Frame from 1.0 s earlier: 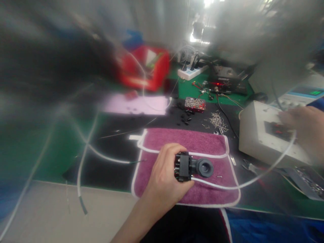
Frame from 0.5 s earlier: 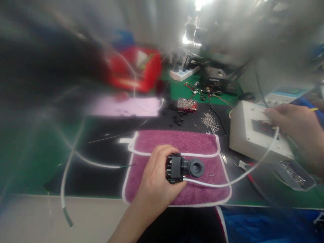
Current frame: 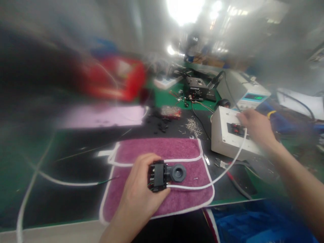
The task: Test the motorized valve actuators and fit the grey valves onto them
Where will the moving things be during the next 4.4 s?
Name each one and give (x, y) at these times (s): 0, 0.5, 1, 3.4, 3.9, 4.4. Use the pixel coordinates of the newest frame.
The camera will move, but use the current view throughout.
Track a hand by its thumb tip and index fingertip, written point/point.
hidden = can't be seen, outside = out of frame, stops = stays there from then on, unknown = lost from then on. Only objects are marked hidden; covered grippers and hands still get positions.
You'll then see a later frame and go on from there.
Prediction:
black valve actuator with white cable: (157, 175) (158, 176) (158, 176) (159, 181) (159, 183) (161, 178)
grey plastic valve: (176, 173) (177, 174) (177, 174) (180, 180) (181, 180) (180, 174)
left hand: (159, 180)/(159, 160) (158, 182)/(159, 160) (159, 181)/(159, 160) (163, 184)/(161, 165) (165, 186)/(161, 166) (162, 180)/(165, 161)
right hand: (240, 116)/(243, 120) (240, 115)/(243, 119) (239, 115)/(243, 120) (240, 115)/(243, 120) (241, 116)/(242, 119) (253, 111)/(252, 120)

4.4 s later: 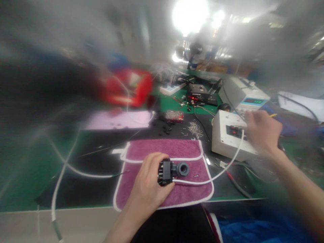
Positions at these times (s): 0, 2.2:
black valve actuator with white cable: (165, 172) outside
left hand: (166, 175)/(168, 158) outside
right hand: (249, 113)/(250, 122) outside/(261, 226)

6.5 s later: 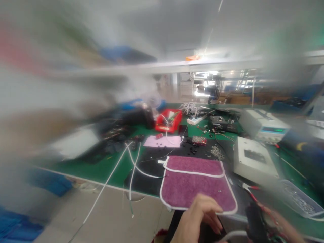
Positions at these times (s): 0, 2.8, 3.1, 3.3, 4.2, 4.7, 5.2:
black valve actuator with white cable: (256, 221) (241, 212) (237, 207) (239, 208) (231, 197) (230, 191) (239, 180)
left hand: outside/(224, 215) (258, 224)/(234, 180) (261, 221)/(237, 180) (263, 234)/(244, 184) (255, 215)/(233, 176) (256, 211)/(237, 180) (256, 192)/(240, 165)

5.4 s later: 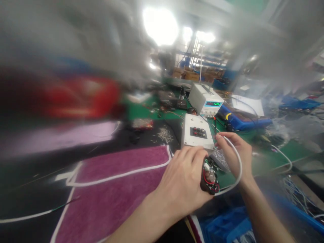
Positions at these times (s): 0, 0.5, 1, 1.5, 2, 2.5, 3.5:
black valve actuator with white cable: (210, 175) (215, 157) (212, 158) (211, 157) (210, 157) (207, 156) (206, 152)
left hand: (210, 184)/(208, 158) (215, 163)/(210, 141) (213, 165)/(209, 141) (209, 164)/(208, 140) (209, 165)/(206, 141) (206, 162)/(203, 140) (207, 158)/(201, 136)
right hand: (217, 136)/(218, 136) (210, 125)/(210, 125) (207, 125)/(208, 125) (206, 125)/(205, 125) (203, 125)/(204, 125) (201, 125)/(201, 125) (199, 127)/(198, 126)

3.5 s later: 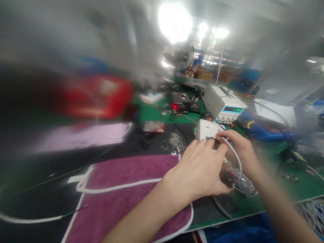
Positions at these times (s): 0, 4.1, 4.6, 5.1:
black valve actuator with white cable: (228, 173) (145, 225) outside outside
left hand: (232, 183)/(224, 153) (131, 202)/(155, 198) outside/(159, 230) outside

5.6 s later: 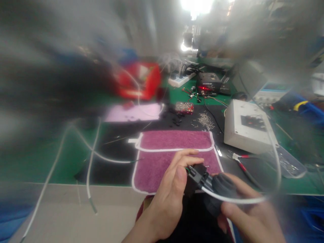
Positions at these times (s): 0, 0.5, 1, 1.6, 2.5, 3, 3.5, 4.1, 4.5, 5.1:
black valve actuator with white cable: (195, 178) (188, 177) (184, 162) (182, 161) (180, 159) (186, 166) (187, 165) (186, 164) (187, 160) (186, 161)
grey plastic valve: (221, 190) (211, 184) (191, 147) (195, 155) (197, 155) (194, 151) (196, 152) (194, 154) (188, 147) (188, 147)
small silver screw: hidden hidden hidden (204, 166) (193, 169) (191, 165) (193, 166) hidden hidden hidden
left hand: (181, 167)/(202, 163) (202, 185)/(191, 159) (182, 152)/(187, 146) (188, 158)/(186, 145) (191, 159)/(187, 147) (184, 157)/(192, 153) (188, 159)/(191, 155) (193, 167)/(190, 150) (192, 155)/(191, 149) (192, 156)/(192, 149)
right hand: (215, 200)/(210, 181) (220, 176)/(213, 194) (210, 168)/(207, 166) (210, 167)/(207, 163) (200, 175)/(194, 169) (198, 155)/(198, 142) (198, 156)/(195, 145) (196, 160)/(195, 144) (277, 151)/(275, 151) (275, 153)/(273, 153)

